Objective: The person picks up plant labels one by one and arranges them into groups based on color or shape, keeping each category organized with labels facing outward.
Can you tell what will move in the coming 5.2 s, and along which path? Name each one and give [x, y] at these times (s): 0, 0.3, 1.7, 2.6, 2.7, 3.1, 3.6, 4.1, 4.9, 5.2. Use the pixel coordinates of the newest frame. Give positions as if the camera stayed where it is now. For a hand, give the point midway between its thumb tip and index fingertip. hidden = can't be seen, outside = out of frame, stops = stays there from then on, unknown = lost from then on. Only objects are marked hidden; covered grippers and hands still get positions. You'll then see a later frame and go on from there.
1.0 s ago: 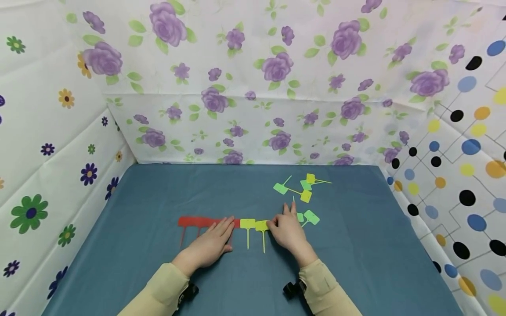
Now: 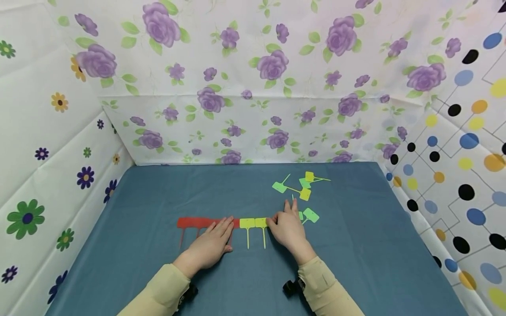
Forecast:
right hand: [267, 222] [269, 221] [302, 198] [302, 191] [302, 192] [303, 192] [303, 192] stops

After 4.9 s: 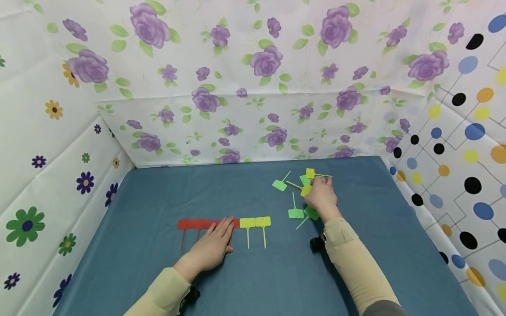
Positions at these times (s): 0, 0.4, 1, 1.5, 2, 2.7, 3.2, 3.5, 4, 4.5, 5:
yellow plant label: [306, 190] [306, 189] [309, 189] [324, 180] [317, 181] [292, 213] [289, 216] [287, 217] [285, 219] [281, 221] [279, 219]
right hand: [307, 190] [307, 187] [306, 194] [320, 187] [316, 186] [294, 209] [292, 211] [291, 212] [286, 214] [282, 215] [280, 214]

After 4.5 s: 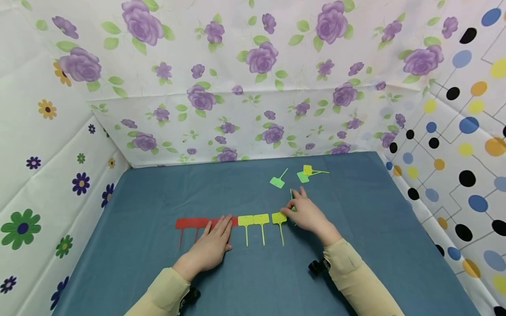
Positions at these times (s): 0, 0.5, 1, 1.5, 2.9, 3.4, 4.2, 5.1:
right hand: [280, 212] [278, 211] [279, 212] [279, 212] [290, 205] [302, 206] [300, 205] [261, 192]

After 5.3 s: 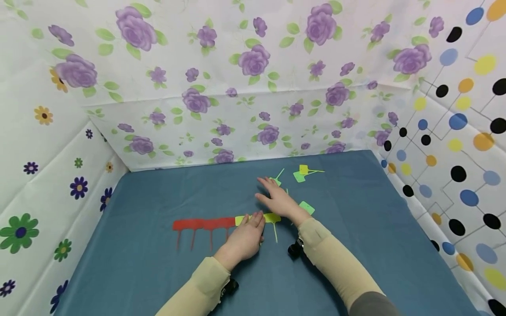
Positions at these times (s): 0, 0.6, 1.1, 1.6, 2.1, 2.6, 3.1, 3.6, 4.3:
green plant label: hidden [290, 210] [307, 209] [334, 201] stops
green plant label: [307, 208] [307, 207] [321, 208] [348, 201] stops
right hand: [254, 186] [262, 193] [278, 199] [303, 188] [297, 183] [300, 167] stops

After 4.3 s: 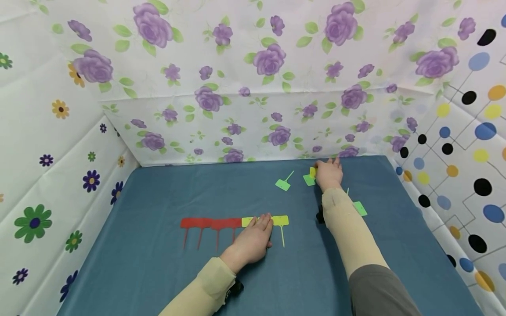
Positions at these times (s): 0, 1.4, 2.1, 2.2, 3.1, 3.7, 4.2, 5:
yellow plant label: [313, 172] [318, 172] [320, 176] [320, 180] [307, 202] [309, 206] [308, 211] [301, 217]
right hand: [312, 170] [317, 173] [323, 177] [322, 181] [309, 200] [312, 205] [311, 210] [303, 215]

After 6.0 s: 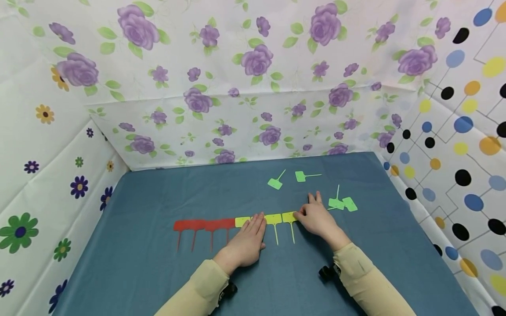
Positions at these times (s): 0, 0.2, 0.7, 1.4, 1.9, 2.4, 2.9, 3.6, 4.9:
right hand: [295, 217] [293, 217] [292, 217] [294, 213] [289, 208] [287, 196] [282, 181] [270, 182] unknown

